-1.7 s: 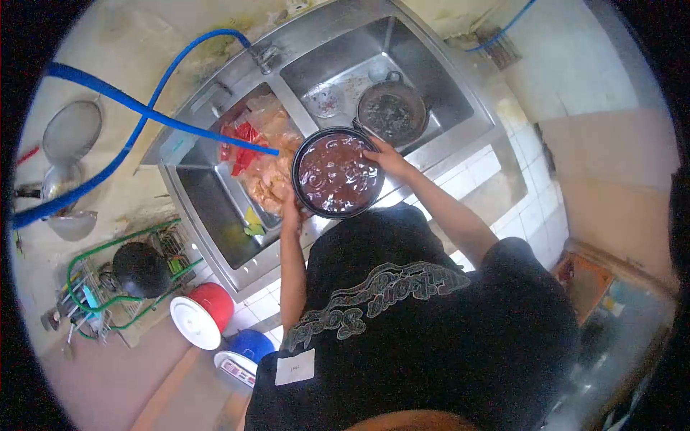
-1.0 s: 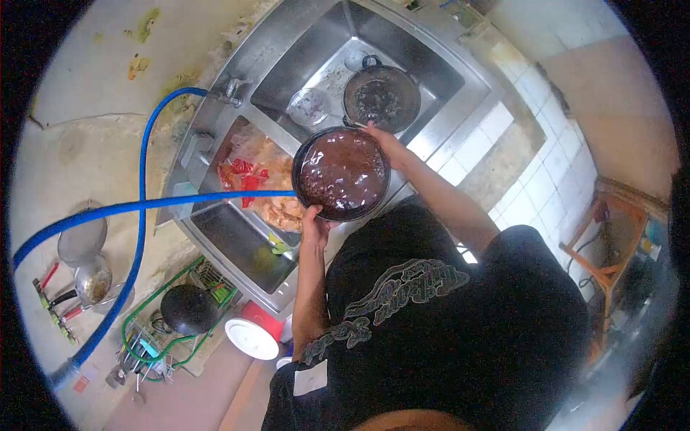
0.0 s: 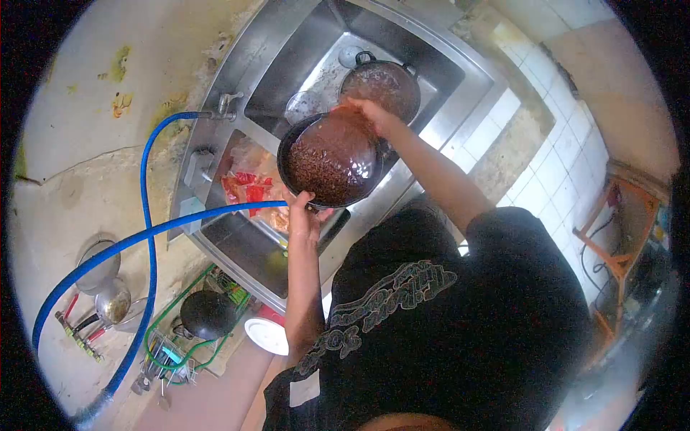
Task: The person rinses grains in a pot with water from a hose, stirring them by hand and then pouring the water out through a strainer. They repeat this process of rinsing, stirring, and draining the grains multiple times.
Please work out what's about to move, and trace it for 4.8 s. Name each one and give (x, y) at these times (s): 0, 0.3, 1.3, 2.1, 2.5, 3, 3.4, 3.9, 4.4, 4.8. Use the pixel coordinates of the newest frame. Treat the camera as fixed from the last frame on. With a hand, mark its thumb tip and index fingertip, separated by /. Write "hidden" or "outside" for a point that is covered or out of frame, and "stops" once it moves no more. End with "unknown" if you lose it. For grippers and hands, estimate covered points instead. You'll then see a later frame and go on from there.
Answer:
black pot of grains: (329, 159) (331, 153) (324, 135) (330, 203) stops
blue water hose: (135, 238) (135, 238) (135, 238) (135, 238) (135, 238) (112, 259) (126, 296) (153, 314) (161, 302) (163, 311)
left hand: (307, 191)/(304, 182) (310, 186)/(287, 175) (300, 174)/(282, 157) (316, 230)/(314, 225) (254, 222)/(232, 234) (236, 222)/(236, 214) (281, 235)/(268, 234) (281, 236)/(267, 239) (301, 229)/(288, 228) (298, 248)/(282, 251)
right hand: (347, 99)/(332, 110) (348, 90)/(332, 100) (354, 78)/(339, 86) (353, 145)/(356, 139) (336, 196)/(328, 183) (341, 219)/(315, 210) (330, 208)/(324, 199) (335, 203)/(333, 196) (345, 211)/(327, 202) (343, 197)/(328, 194)

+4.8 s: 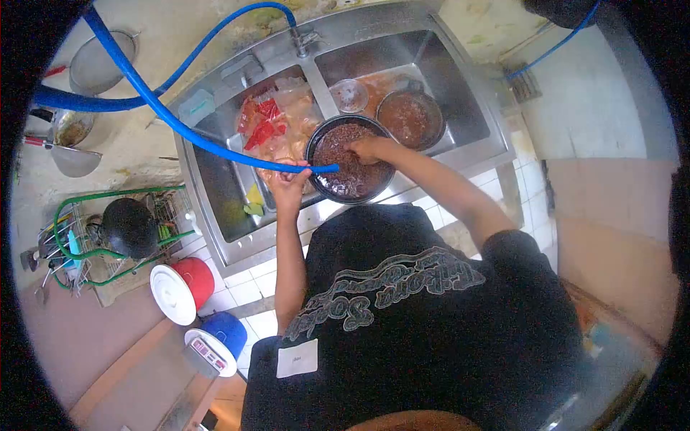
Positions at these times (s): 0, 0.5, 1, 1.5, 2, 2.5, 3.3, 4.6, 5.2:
blue water hose: (160, 108) (170, 118) (173, 121) (176, 121) (172, 120) (175, 100) (165, 87) stops
left hand: (311, 172)/(295, 165) (324, 178)/(309, 168) (320, 178)/(306, 168) (318, 177)/(303, 168) (315, 177)/(300, 167) (317, 174)/(303, 165) stops
right hand: (364, 162)/(349, 155) (364, 188)/(365, 177) (356, 181)/(338, 171) (344, 175)/(342, 168) (336, 138)/(337, 144) (337, 150)/(344, 143) (350, 193)/(348, 177) (344, 170)/(324, 166) (352, 191)/(347, 181)

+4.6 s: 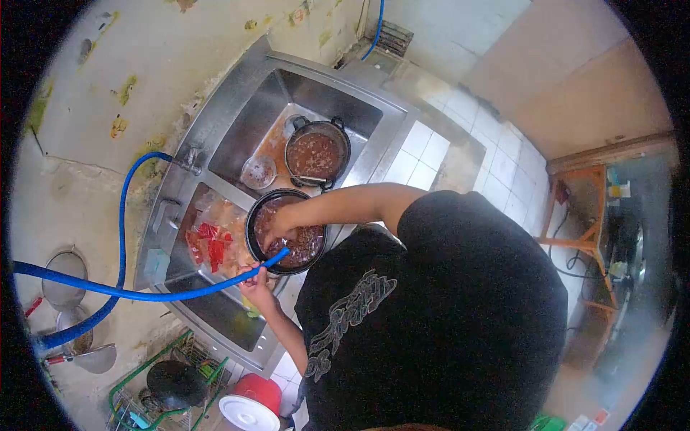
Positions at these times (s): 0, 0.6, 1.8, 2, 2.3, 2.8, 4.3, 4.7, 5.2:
blue water hose: (113, 291) (113, 291) (116, 293) (116, 294) (124, 296) (129, 293) (149, 298) stops
right hand: (284, 243)/(268, 250) (303, 253)/(295, 248) (265, 231)/(268, 221) (259, 224)/(271, 214) (283, 243)/(282, 236) (302, 248)/(292, 240) (301, 247)/(284, 248) (277, 235)/(256, 243) (270, 233)/(274, 235)

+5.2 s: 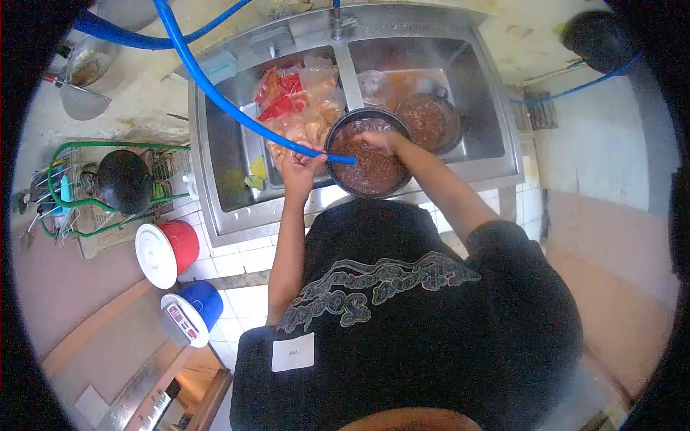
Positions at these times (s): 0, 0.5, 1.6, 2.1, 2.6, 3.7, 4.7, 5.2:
blue water hose: (205, 85) (210, 87) (211, 90) (213, 89) (212, 89) (218, 94) stops
right hand: (353, 140)/(351, 145) (361, 144)/(348, 138) (357, 158)/(355, 161) (373, 180)/(350, 172) (356, 171)/(359, 169) (363, 178)/(336, 152) (366, 177)/(357, 169) (371, 166)/(366, 158)

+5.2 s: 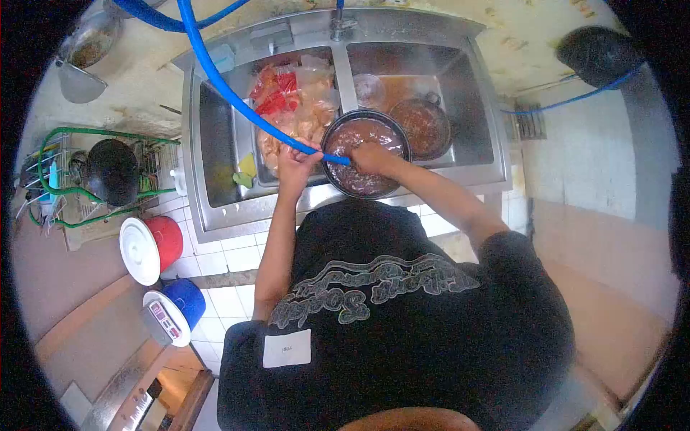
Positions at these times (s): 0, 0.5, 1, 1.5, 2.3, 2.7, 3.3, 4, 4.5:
right hand: (363, 167)/(358, 159) (364, 146)/(366, 136) (349, 159)/(349, 164) (357, 158)/(348, 145) (343, 161)/(337, 164) (348, 165)/(342, 163) (358, 178)/(354, 173) (351, 162)/(341, 151) (365, 151)/(361, 140)

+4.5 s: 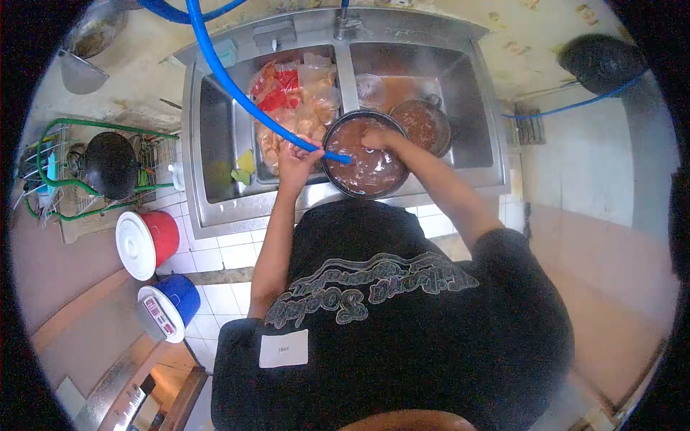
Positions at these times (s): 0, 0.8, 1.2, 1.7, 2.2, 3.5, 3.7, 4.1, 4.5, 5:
black pot of grains: (365, 154) (365, 154) (365, 154) (365, 154) (365, 154) (365, 154) (365, 154) (365, 154) (367, 151) (377, 145)
blue water hose: (224, 81) (224, 80) (223, 83) (222, 82) (222, 84) (205, 72) (193, 61) (252, 53) outside outside
left hand: (322, 153)/(310, 142) (322, 153)/(311, 143) (321, 154)/(310, 143) (322, 154)/(311, 143) (323, 152)/(312, 143) (327, 146)/(313, 132) (304, 137)/(292, 124) (290, 129)/(280, 123) (320, 146)/(337, 150) (347, 153)/(352, 152)
right hand: (365, 151)/(361, 140) (350, 166)/(349, 168) (365, 181)/(335, 173) (354, 180)/(357, 173) (354, 170)/(355, 165) (349, 154)/(345, 153) (353, 144)/(357, 148) (406, 125)/(406, 116) (404, 126)/(396, 124) (410, 115)/(398, 116)

